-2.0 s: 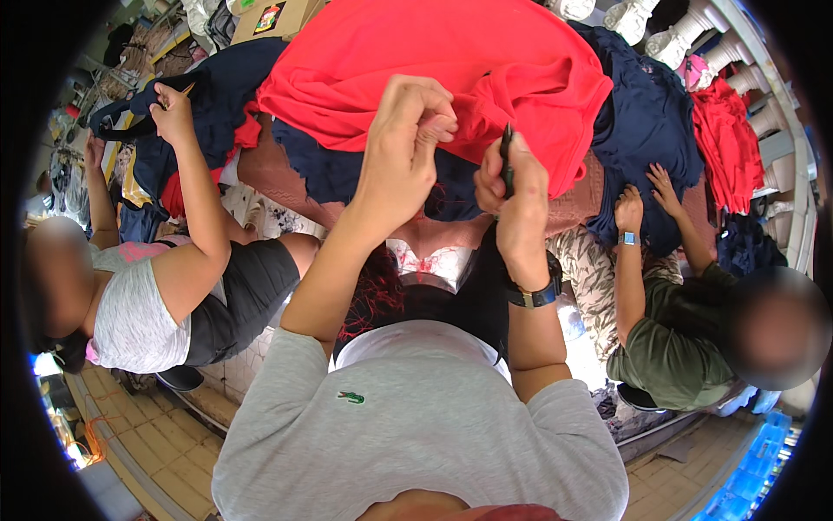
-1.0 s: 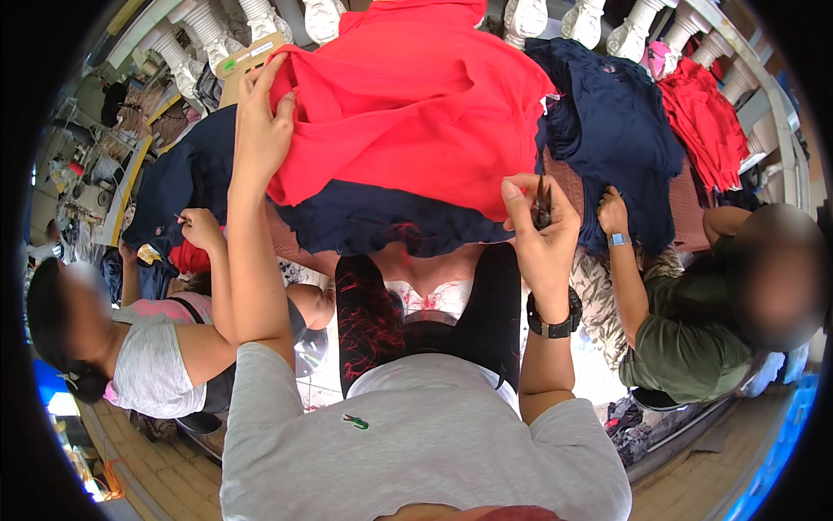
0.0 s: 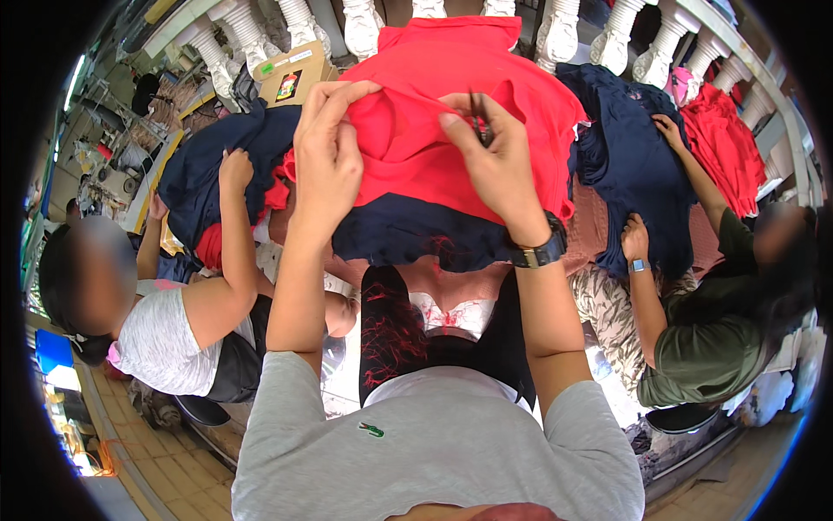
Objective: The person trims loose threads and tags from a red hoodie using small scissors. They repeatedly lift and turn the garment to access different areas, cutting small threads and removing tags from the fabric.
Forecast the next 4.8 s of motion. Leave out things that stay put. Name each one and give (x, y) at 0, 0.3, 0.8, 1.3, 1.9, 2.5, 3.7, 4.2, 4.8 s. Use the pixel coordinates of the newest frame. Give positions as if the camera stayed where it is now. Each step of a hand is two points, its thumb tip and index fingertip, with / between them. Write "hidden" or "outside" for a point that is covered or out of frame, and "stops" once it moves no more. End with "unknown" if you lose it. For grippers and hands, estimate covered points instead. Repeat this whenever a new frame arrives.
red hoodie: (436, 117) (430, 117) (427, 118) (422, 122) (423, 129) (432, 134) (440, 132) (431, 142) (434, 135)
small black thread scissors: (480, 122) (481, 121) (489, 133) (490, 145) (555, 142) (581, 59) (600, 138) (493, 215) (484, 215)
left hand: (347, 125)/(372, 86) (363, 123)/(364, 109) (411, 129)/(408, 125) (337, 122)/(327, 105) (271, 132)/(269, 105) (350, 106)/(347, 70) (368, 137)/(395, 83) (414, 204)/(406, 179) (411, 173)/(418, 174)
right hand: (441, 119)/(439, 108) (447, 115)/(443, 108) (454, 128)/(442, 126) (452, 151)/(459, 135) (530, 148)/(541, 136) (553, 59)/(563, 58) (570, 129)/(574, 120) (459, 201)/(453, 209) (455, 199)/(460, 223)

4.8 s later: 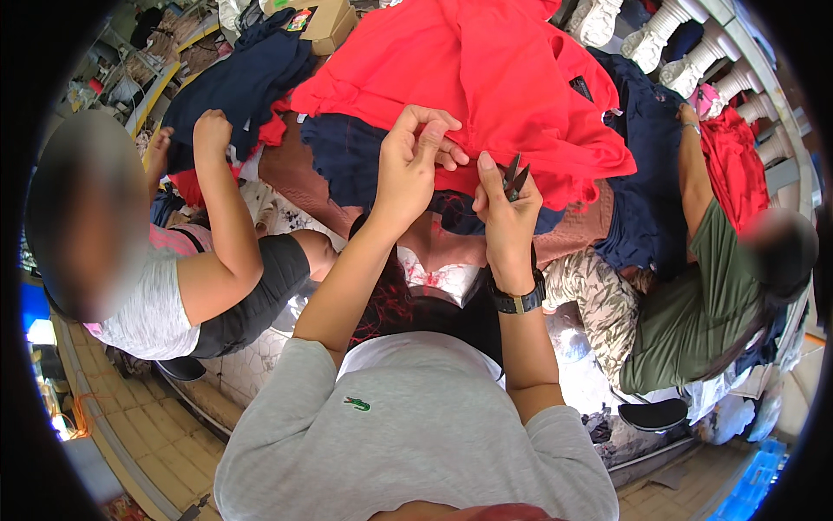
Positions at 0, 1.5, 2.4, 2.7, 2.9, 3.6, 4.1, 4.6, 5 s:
small black thread scissors: (513, 180) (468, 161) (520, 186) (511, 186) (511, 187) (509, 187) (503, 185) (513, 185) (494, 194)
left hand: (443, 120)/(448, 122) (447, 127)/(451, 134) (465, 155)/(457, 145) (459, 154)/(455, 154) (457, 150)/(457, 148) (463, 149)/(464, 146) (455, 141)/(460, 139) (463, 141)/(464, 140) (456, 152)/(457, 151)
right hand: (485, 157)/(484, 182) (480, 145)/(456, 176) (491, 164)/(491, 186) (483, 164)/(477, 182) (484, 166)/(479, 184) (480, 166)/(481, 168) (477, 162)/(487, 179) (482, 157)/(485, 166) (479, 173)/(464, 193)

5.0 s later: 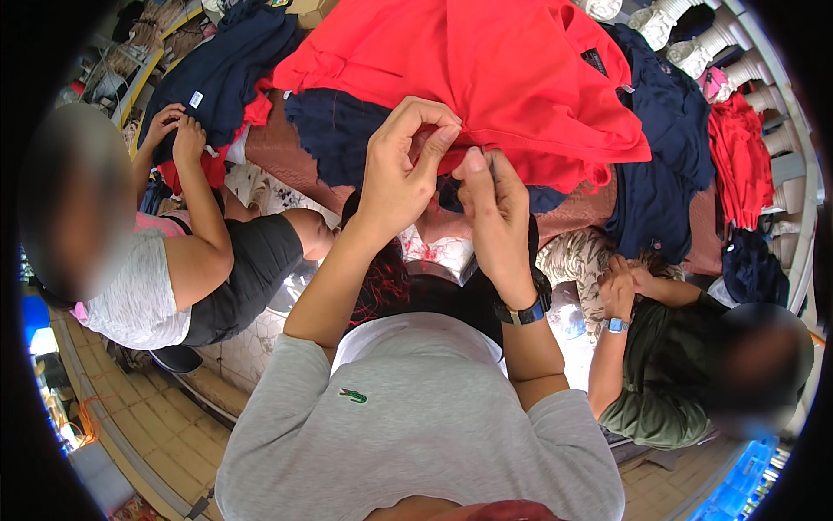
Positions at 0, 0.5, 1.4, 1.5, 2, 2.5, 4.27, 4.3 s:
small black thread scissors: (493, 176) (474, 164) (499, 194) (529, 172) (468, 166) (469, 159) (517, 160) (513, 163)
left hand: (450, 129)/(451, 128) (455, 135)/(459, 137) (455, 151)/(441, 140) (469, 154)/(451, 133) (449, 140)/(448, 139) (449, 139)/(449, 140) (453, 148)/(451, 145) (453, 147)/(450, 144)
right hand: (476, 153)/(459, 175) (483, 134)/(459, 169) (500, 153)/(483, 189) (508, 146)/(496, 175) (475, 151)/(457, 185) (470, 133)/(464, 184) (490, 141)/(480, 167) (485, 144)/(479, 168)

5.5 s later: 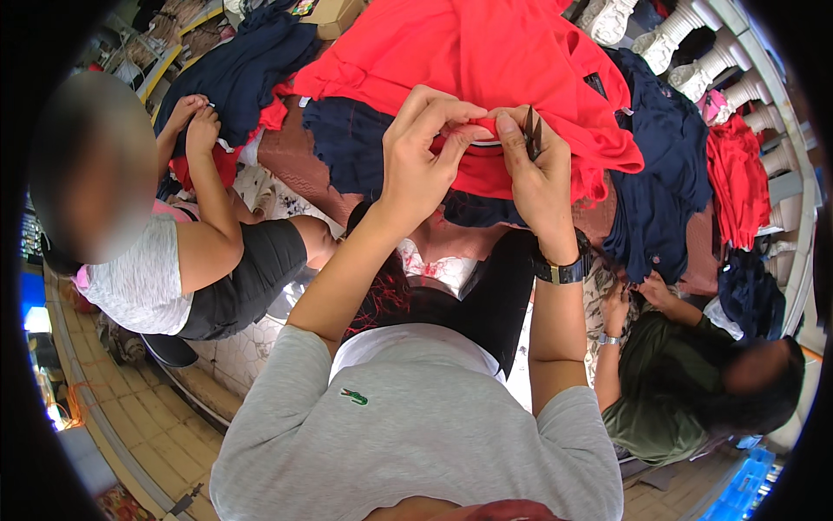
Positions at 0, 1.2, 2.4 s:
small black thread scissors: (532, 135) (532, 162) (471, 151)
left hand: (473, 122)/(470, 112) (454, 128)/(453, 131) (445, 137)/(446, 137)
right hand: (501, 119)/(490, 123) (506, 141)/(495, 131) (479, 147)/(468, 182)

